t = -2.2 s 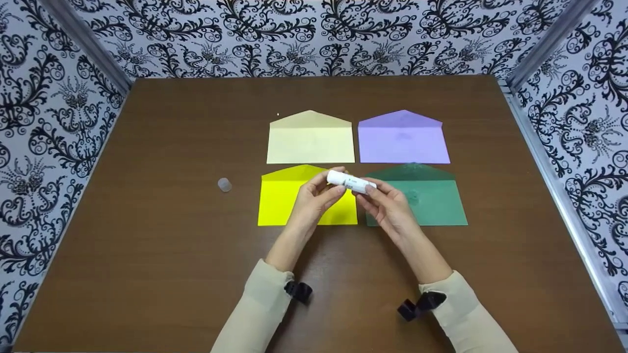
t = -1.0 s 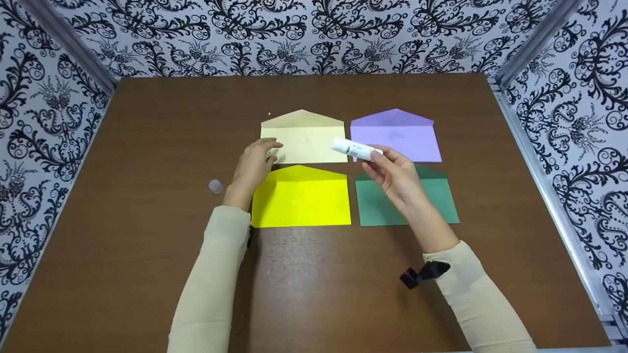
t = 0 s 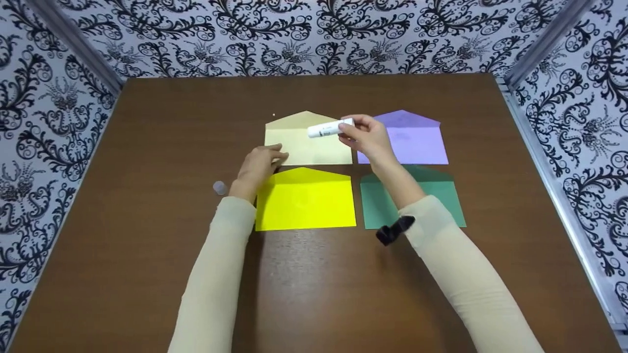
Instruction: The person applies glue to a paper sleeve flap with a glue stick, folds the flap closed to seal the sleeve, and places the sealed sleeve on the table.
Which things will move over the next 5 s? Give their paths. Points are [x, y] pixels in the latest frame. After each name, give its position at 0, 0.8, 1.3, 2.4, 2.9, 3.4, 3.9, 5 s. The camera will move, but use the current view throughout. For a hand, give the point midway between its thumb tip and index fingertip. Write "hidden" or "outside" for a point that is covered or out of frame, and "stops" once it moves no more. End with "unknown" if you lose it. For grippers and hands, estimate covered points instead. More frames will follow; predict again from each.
white glue stick: [330, 128] [321, 121] [315, 126] [313, 131] [309, 134] [305, 132] [303, 130] [312, 129]
right hand: [342, 125] [323, 117] [314, 124] [311, 128] [306, 131] [303, 130] [302, 125] [309, 127]

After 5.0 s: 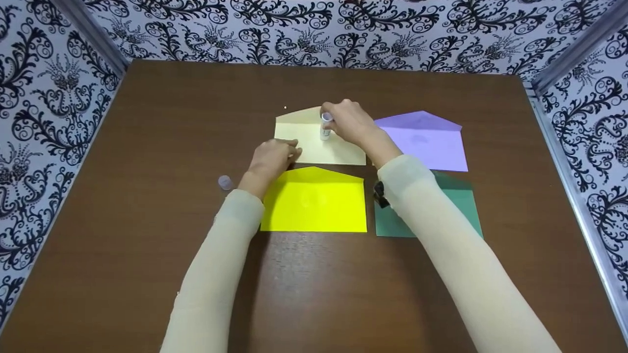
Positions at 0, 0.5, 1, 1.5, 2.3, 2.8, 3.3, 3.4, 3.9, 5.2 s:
white glue stick: [326, 126] [319, 131] [311, 128] [319, 123] [322, 130] [316, 132] [313, 131] [312, 130] [311, 128] [319, 122]
right hand: [324, 124] [316, 129] [308, 126] [317, 122] [318, 130] [312, 129] [309, 128] [309, 128] [308, 124] [320, 119]

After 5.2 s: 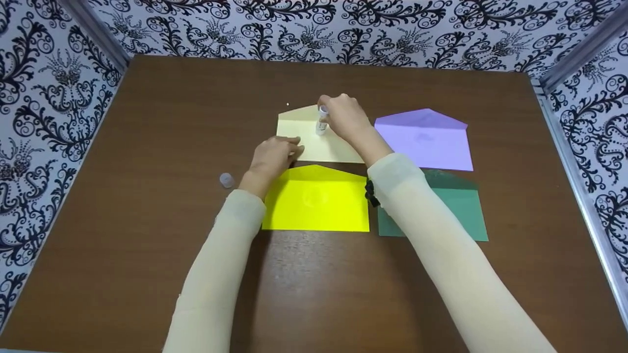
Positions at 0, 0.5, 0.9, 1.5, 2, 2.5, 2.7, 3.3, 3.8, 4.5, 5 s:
white glue stick: [322, 120] [326, 120] [331, 124] [340, 130] [348, 130] [355, 129] [357, 128] [361, 123] [361, 118] [370, 112] [377, 112]
left hand: [303, 155] [303, 156] [303, 155] [303, 154] [304, 154] [297, 160] [302, 155] [320, 134] [323, 132] [324, 135] [322, 147]
right hand: [322, 116] [328, 117] [332, 123] [347, 132] [355, 132] [362, 131] [365, 130] [370, 126] [370, 122] [381, 117] [388, 116]

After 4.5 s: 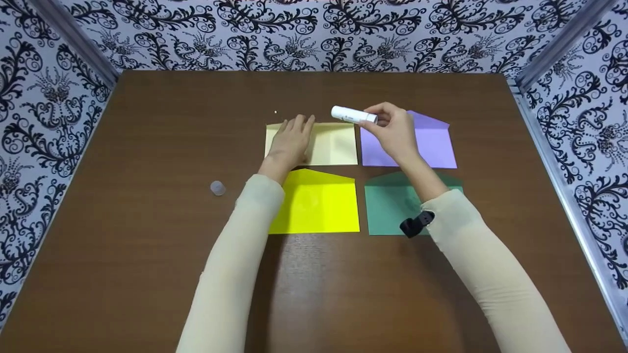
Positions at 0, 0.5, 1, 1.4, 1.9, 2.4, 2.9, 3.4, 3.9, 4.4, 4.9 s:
white glue stick: [354, 116] [361, 115] [363, 116] [365, 116] [370, 115] [374, 116] [384, 116] [387, 117] [401, 120] [415, 121] [423, 119]
left hand: [312, 140] [311, 152] [311, 154] [314, 152] [314, 152] [313, 151] [310, 149] [313, 149] [312, 144] [309, 150] [355, 150]
right hand: [364, 120] [372, 119] [375, 120] [377, 119] [381, 119] [385, 121] [395, 121] [398, 123] [413, 125] [425, 127] [433, 124]

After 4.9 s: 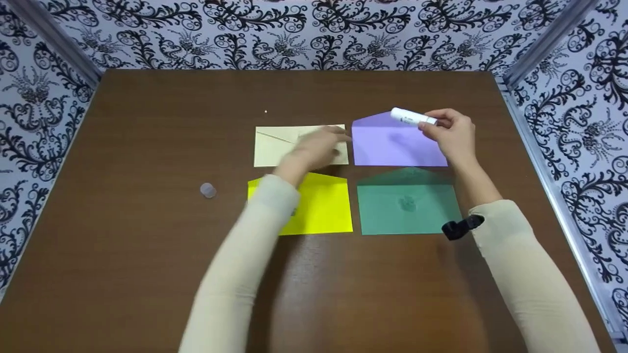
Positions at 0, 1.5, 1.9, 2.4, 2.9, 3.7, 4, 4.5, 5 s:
white glue stick: [413, 118] [412, 133] [407, 133] [401, 131] [399, 126] [407, 125] [409, 129] [404, 135] [401, 129]
left hand: [346, 150] [381, 166] [381, 169] unknown
right hand: [423, 123] [414, 134] [407, 132] [401, 130] [399, 125] [410, 125] [411, 129] [405, 135] [402, 129]

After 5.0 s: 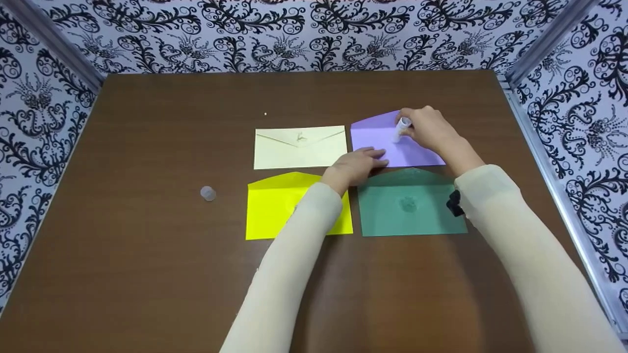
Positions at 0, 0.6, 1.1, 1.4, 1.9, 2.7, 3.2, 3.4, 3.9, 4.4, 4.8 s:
white glue stick: [401, 129] [398, 127] [405, 133] [407, 129] [400, 126] [407, 129] [400, 124] [398, 125] [406, 133] [424, 123] [436, 117]
right hand: [402, 129] [399, 128] [405, 133] [408, 128] [401, 126] [409, 129] [403, 124] [399, 126] [406, 134] [425, 124] [439, 117]

